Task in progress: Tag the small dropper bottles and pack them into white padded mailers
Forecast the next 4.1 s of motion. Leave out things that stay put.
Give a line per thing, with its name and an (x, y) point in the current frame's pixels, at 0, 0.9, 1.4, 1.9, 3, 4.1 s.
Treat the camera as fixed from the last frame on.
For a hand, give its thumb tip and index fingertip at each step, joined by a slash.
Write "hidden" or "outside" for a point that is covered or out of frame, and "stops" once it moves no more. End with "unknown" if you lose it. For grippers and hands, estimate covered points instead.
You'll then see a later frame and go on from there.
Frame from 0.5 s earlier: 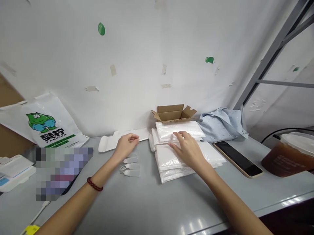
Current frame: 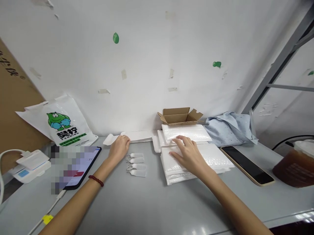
white padded mailer with end flap: (132, 137) (160, 147) (160, 149) (165, 161) (166, 152) (165, 155)
left hand: (129, 141)/(131, 144) (152, 167)/(156, 158) (137, 150)/(140, 146) (151, 161)/(152, 164) (135, 176)/(135, 175) (135, 158)/(135, 160)
right hand: (172, 150)/(172, 141) (177, 152)/(165, 146) (174, 156)/(162, 146) (164, 171)/(156, 149) (165, 160)/(164, 147) (164, 162)/(163, 148)

